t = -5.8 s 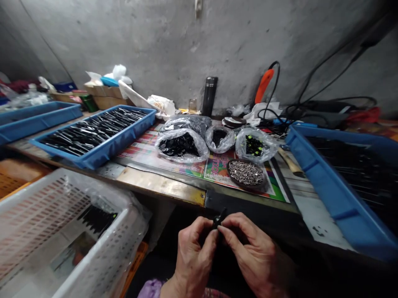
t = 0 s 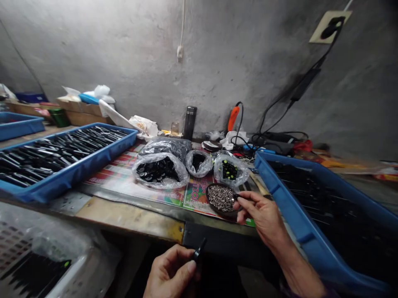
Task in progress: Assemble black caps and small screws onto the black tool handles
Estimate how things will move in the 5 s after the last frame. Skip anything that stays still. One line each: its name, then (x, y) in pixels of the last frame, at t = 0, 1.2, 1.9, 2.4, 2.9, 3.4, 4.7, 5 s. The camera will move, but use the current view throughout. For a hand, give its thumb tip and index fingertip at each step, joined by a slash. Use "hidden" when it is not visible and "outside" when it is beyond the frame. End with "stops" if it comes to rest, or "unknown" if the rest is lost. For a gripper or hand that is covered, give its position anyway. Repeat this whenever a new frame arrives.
black tool handle: (197, 256) (200, 262) (198, 266) (199, 268) (199, 269) (199, 267) (194, 268) (194, 266)
left hand: (199, 260)/(197, 263) (198, 265)/(197, 266) (198, 269)/(197, 271) (198, 274)/(196, 276) (200, 274)/(196, 279) (202, 274)/(197, 276) (196, 270)/(194, 275) (195, 270)/(194, 273)
right hand: (236, 196)/(237, 195) (207, 267)/(207, 267) (199, 270)/(202, 266) (201, 269)/(211, 253) (199, 274)/(210, 249) (200, 270)/(207, 249) (202, 274)/(199, 268) (198, 274)/(200, 265)

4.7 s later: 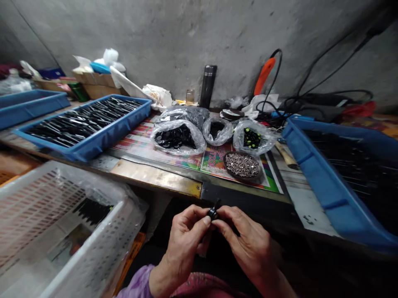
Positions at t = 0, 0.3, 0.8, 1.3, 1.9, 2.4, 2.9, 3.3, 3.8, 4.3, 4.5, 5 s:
right hand: (220, 218)/(218, 215) (217, 218)/(217, 213) (217, 218)/(221, 208) (218, 219)/(217, 212) (215, 214)/(216, 211) (218, 212)/(217, 212) (216, 216)/(217, 211) (217, 216)/(219, 210) (218, 218)/(218, 211) (214, 216)/(215, 210) stops

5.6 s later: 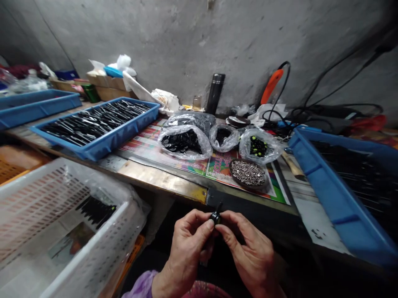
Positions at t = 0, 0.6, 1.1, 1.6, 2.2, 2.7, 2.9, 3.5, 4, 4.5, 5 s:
left hand: (216, 219)/(214, 223) (219, 226)/(220, 233) (214, 228)/(218, 233) (213, 228)/(221, 226) (218, 224)/(219, 223) (220, 224)/(218, 225) (221, 224)/(217, 225) (223, 226)/(220, 226) (218, 224)/(218, 222) stops
right hand: (222, 224)/(220, 217) (220, 224)/(229, 223) (223, 219)/(232, 221) (227, 217)/(227, 220) (227, 225)/(224, 219) (223, 225)/(222, 224) (220, 226)/(220, 222) (225, 228)/(228, 218) (226, 227)/(227, 219) (228, 226)/(227, 220) (229, 222)/(226, 218)

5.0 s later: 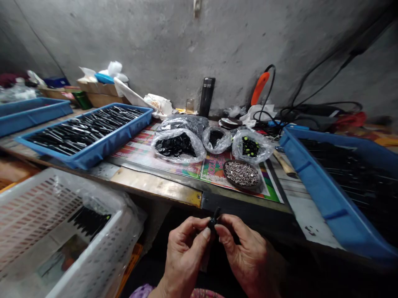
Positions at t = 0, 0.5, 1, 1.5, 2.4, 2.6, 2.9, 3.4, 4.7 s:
right hand: (222, 225)/(220, 222) (222, 216)/(223, 199) (218, 220)/(220, 199) (216, 221)/(220, 199) (218, 225)/(217, 224) (216, 223)/(214, 225) (217, 224)/(216, 223) (215, 224)/(214, 222) (213, 220)/(213, 228)

